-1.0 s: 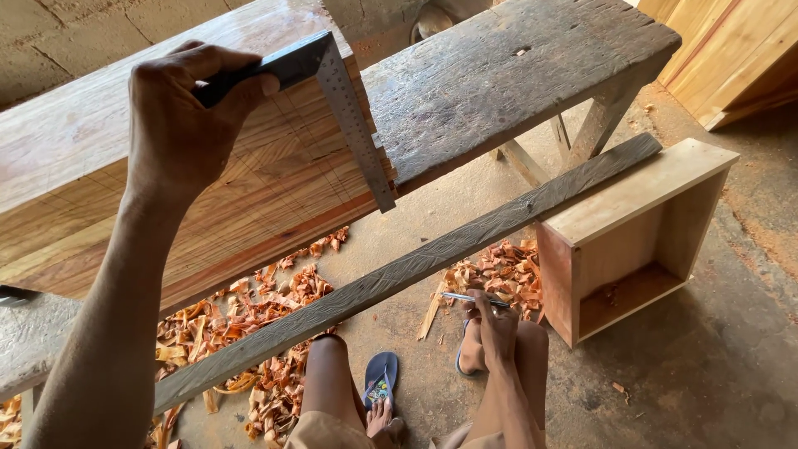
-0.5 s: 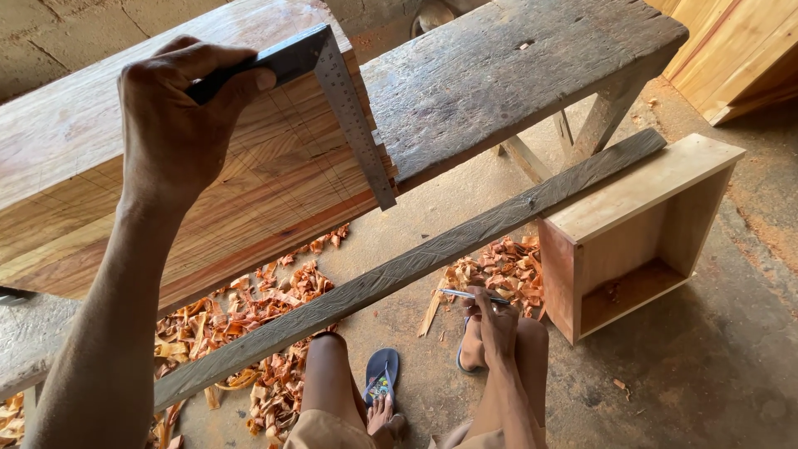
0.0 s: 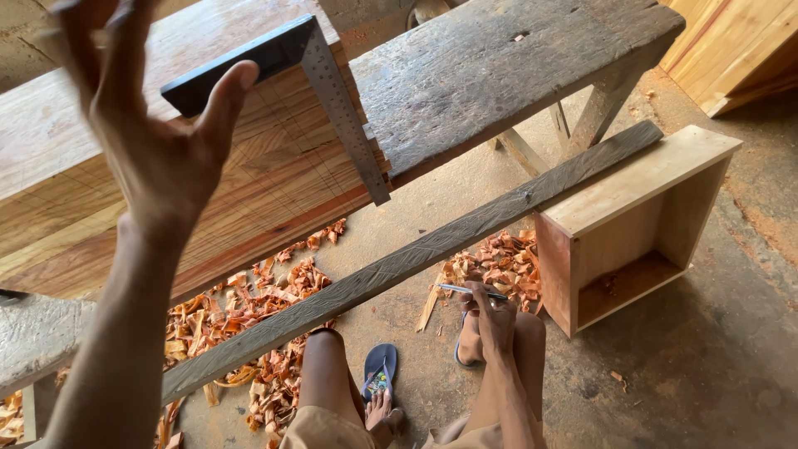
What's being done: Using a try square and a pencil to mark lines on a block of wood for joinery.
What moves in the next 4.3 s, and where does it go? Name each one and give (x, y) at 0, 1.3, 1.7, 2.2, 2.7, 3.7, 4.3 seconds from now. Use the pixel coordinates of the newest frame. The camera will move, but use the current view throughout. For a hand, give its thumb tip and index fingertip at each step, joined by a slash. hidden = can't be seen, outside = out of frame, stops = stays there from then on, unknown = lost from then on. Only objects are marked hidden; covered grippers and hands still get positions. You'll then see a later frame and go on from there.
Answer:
slim silver and black pencil: (469, 291) (422, 213) (417, 193) (421, 129) (378, 102) (421, 218) (401, 146)
left hand: (249, 82)/(202, 20) (365, 170)/(349, 123) stops
right hand: (477, 285)/(469, 284) (417, 215)/(414, 204) (410, 191)/(406, 187) (432, 144)/(424, 119) (383, 128)/(378, 93) (420, 222)/(417, 209) (397, 144)/(388, 140)

